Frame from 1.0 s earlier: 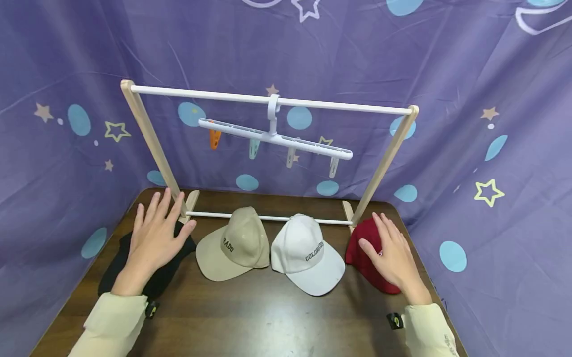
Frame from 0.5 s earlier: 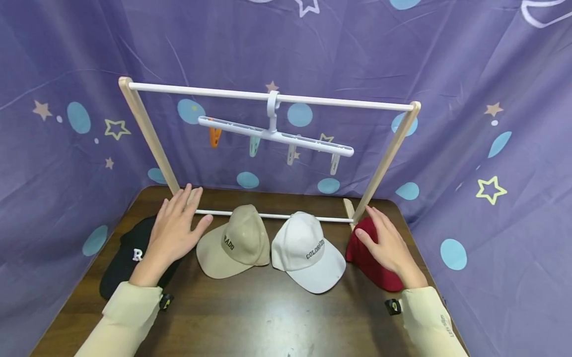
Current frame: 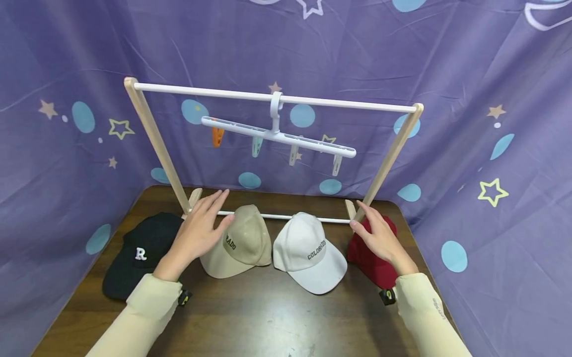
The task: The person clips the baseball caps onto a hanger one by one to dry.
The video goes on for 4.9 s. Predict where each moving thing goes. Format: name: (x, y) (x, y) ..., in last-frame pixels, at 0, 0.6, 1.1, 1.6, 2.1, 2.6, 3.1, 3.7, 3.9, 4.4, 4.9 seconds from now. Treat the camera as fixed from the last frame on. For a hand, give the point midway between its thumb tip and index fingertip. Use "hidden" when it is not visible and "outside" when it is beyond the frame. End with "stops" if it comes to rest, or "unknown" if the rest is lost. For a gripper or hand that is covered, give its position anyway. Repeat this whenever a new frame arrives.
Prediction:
left hand: (224, 203) (246, 210) (256, 213) (267, 221) (277, 224) (279, 225) (279, 224) (280, 225) (281, 225) (285, 227) (288, 229)
right hand: (348, 211) (340, 206) (333, 204) (325, 205) (318, 207) (313, 209) (307, 212) (302, 213) (300, 213) (298, 217) (300, 223)

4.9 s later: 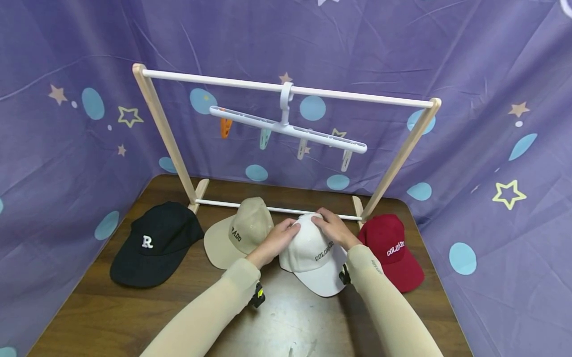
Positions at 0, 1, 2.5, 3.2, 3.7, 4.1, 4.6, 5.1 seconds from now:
left hand: (294, 224) (296, 230) (298, 228) (301, 223) (300, 220) (299, 218) (299, 215) (300, 210)
right hand: (307, 218) (311, 225) (318, 221) (320, 220) (322, 221) (322, 220) (323, 220) (325, 216)

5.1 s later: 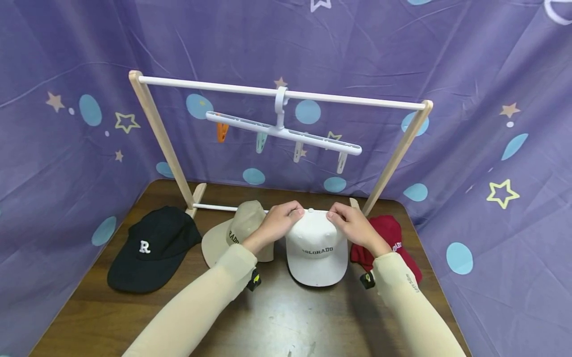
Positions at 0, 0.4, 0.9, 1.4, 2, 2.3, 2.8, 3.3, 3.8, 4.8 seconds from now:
white baseball cap: (316, 247) (318, 244) (316, 235) (316, 230) (319, 226) (320, 225) (320, 224) (320, 222) (317, 220) (316, 212)
left hand: (297, 212) (298, 209) (298, 200) (299, 196) (302, 192) (304, 189) (305, 187) (306, 185) (308, 185) (315, 177)
right hand: (322, 218) (323, 214) (324, 207) (325, 202) (326, 196) (326, 194) (326, 191) (327, 191) (328, 194) (335, 190)

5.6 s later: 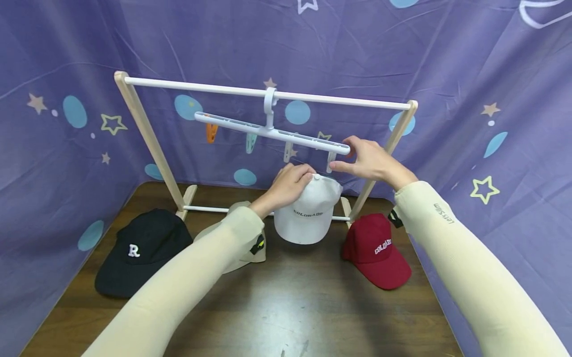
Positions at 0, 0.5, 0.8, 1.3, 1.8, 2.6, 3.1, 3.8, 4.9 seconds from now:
right hand: (331, 155) (322, 155) (322, 154) (321, 154) (322, 160) (323, 163) (323, 163) (322, 163) (318, 166)

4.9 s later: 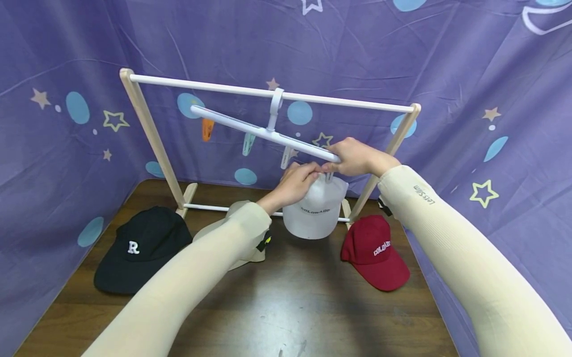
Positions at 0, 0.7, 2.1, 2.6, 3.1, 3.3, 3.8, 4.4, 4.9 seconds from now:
white baseball cap: (314, 206) (314, 207) (312, 209) (310, 210) (311, 211) (311, 212) (308, 212) (307, 214) (302, 214)
pale blue clip hanger: (270, 134) (270, 134) (273, 130) (275, 130) (274, 130) (272, 129) (271, 128) (270, 124) (265, 121)
left hand: (315, 174) (315, 173) (313, 177) (312, 178) (311, 180) (310, 181) (307, 182) (303, 183) (297, 183)
right hand: (321, 167) (320, 168) (322, 174) (320, 175) (320, 176) (321, 177) (320, 179) (319, 183) (318, 185)

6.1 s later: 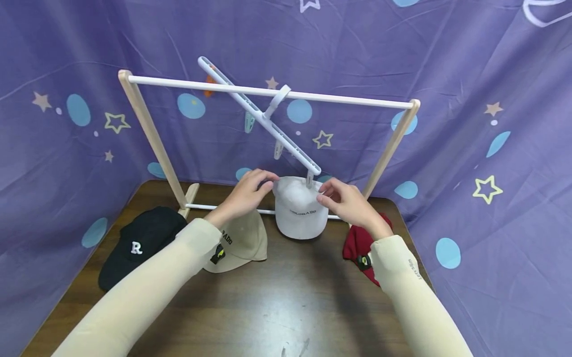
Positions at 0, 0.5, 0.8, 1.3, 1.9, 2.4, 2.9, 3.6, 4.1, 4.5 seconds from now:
beige baseball cap: (236, 240) (236, 240) (236, 240) (236, 240) (236, 240) (236, 240) (236, 240) (236, 239) (240, 242) (245, 248)
left hand: (270, 181) (258, 184) (252, 186) (247, 188) (245, 195) (244, 197) (246, 200) (246, 202) (245, 206) (244, 210)
right hand: (312, 196) (303, 205) (299, 209) (292, 217) (273, 228) (268, 231) (261, 229) (251, 229) (254, 230) (259, 228)

